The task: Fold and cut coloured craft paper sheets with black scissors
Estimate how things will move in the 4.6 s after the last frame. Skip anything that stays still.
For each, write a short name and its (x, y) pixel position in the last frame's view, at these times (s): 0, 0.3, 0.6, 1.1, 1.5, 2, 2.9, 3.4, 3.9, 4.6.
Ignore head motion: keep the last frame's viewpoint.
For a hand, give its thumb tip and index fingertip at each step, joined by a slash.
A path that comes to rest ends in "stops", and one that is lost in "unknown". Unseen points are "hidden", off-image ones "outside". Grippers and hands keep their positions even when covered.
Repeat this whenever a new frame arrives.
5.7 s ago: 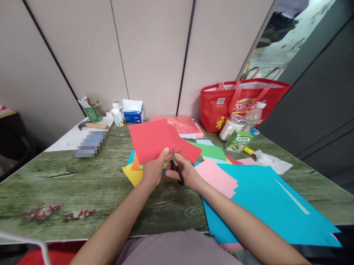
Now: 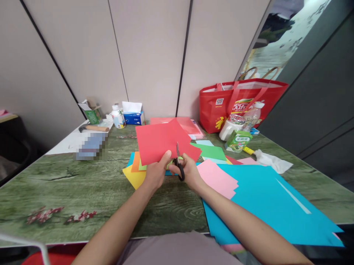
black scissors: (179, 161) (177, 161) (178, 172) (192, 150) (204, 145) (208, 146) (200, 144) (213, 142) (203, 143) (197, 146)
red paper piece: (155, 143) (153, 141) (139, 134) (144, 137) (155, 134) (150, 134) (178, 141) (193, 144) (196, 149) (196, 149)
red paper piece: (182, 138) (181, 140) (165, 142) (172, 141) (185, 136) (189, 133) (188, 138) (198, 141) (200, 151) (200, 151)
lime green paper sheet: (158, 163) (158, 163) (158, 163) (158, 163) (158, 163) (158, 163) (158, 163) (164, 160) (162, 156) (173, 149)
left hand: (171, 152)/(170, 150) (168, 148)/(168, 147) (153, 141)/(154, 139) (158, 143)/(154, 136) (152, 140)/(149, 137) (146, 140)/(143, 138) (171, 153)/(164, 145) (166, 171)/(167, 155) (155, 163)/(162, 162) (157, 148)/(164, 139)
right hand: (167, 167)/(173, 160) (166, 171)/(171, 161) (177, 187)/(172, 177) (186, 144)/(186, 147) (190, 145)/(196, 141) (199, 140)/(203, 138) (189, 145)/(193, 142) (206, 143)/(207, 143) (194, 143)/(196, 140) (185, 150)/(187, 144)

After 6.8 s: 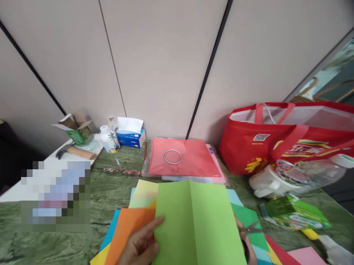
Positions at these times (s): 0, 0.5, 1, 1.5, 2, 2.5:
black scissors: hidden (233, 229) (222, 226) (219, 239) (241, 238) outside
lime green paper sheet: (195, 227) (187, 218) (178, 222) (181, 233) (185, 226) (158, 201)
left hand: (159, 241)/(160, 219) (151, 220)/(154, 197) (156, 244)/(154, 225) (170, 259)/(167, 229) (172, 260)/(169, 230) (158, 234)/(158, 208)

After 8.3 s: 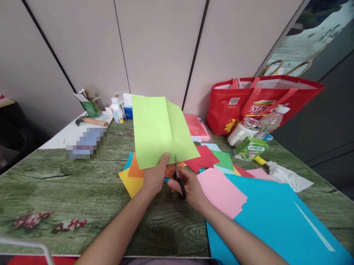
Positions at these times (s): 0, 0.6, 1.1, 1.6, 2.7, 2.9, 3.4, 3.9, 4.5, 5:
right hand: (164, 183)/(171, 178) (167, 182)/(171, 176) (167, 183)/(171, 176) (168, 181)/(170, 177) (168, 180)/(171, 174) (168, 179)/(171, 171) (167, 181)/(171, 170) (169, 179)/(171, 170) (167, 179)/(172, 172) (169, 177)/(172, 173)

